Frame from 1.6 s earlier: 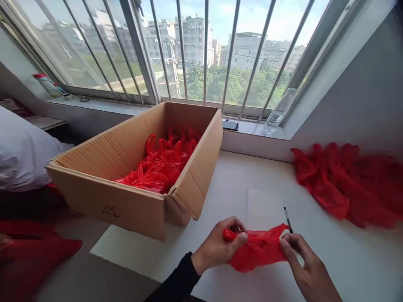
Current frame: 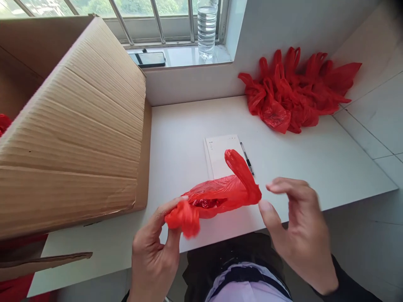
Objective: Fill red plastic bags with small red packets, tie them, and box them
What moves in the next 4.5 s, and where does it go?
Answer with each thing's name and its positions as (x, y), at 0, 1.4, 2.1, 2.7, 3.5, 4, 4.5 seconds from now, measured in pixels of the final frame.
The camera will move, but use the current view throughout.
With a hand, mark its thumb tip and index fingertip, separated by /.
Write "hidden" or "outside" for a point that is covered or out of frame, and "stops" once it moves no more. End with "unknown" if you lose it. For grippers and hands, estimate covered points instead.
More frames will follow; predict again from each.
red plastic bag: (214, 197) (201, 206) (200, 209) (202, 203) (244, 205) (241, 203) (235, 211)
left hand: (179, 215)/(185, 204) (193, 216)/(183, 206) (181, 209)/(182, 208) (185, 212)/(174, 190) unknown
right hand: (266, 202)/(272, 190) (223, 209)/(205, 204) (204, 204)/(201, 209) (213, 202)/(204, 203) (235, 236)/(231, 230) (258, 211)/(253, 206) (234, 189)/(220, 188)

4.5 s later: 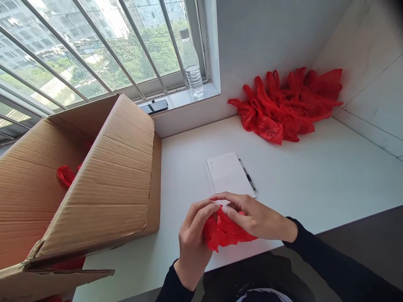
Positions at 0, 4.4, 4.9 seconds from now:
red plastic bag: hidden (252, 158) (231, 220)
right hand: (224, 209)/(213, 209) (266, 169)/(263, 165) (248, 232)/(242, 223)

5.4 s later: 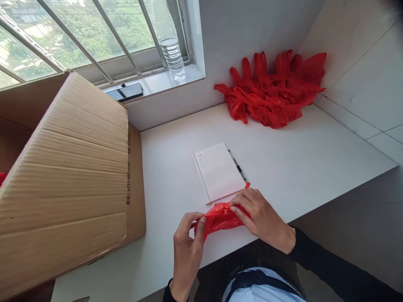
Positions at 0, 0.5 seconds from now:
left hand: (204, 219)/(209, 218) (203, 214)/(205, 210)

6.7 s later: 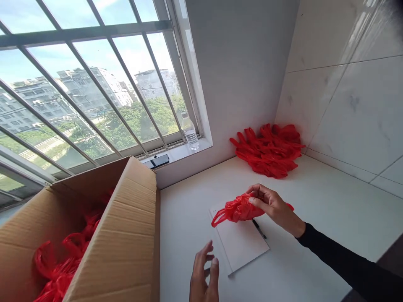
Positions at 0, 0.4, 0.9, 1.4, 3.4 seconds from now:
red plastic bag: (243, 209) (251, 258) (248, 277) (255, 281) outside
left hand: (211, 261)/(215, 244) (237, 249)/(243, 260) (221, 270)/(216, 253) (225, 284)/(228, 286) outside
right hand: (250, 198)/(248, 196) (252, 249)/(249, 238) (261, 257)/(255, 241) (278, 263)/(277, 267) unknown

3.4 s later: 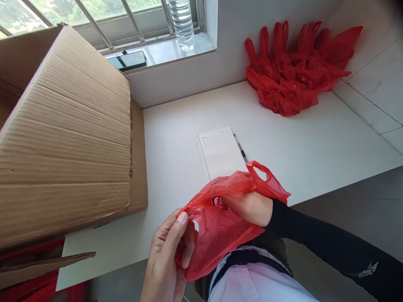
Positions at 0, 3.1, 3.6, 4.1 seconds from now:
red plastic bag: (220, 222) (229, 208) (223, 208) (221, 212)

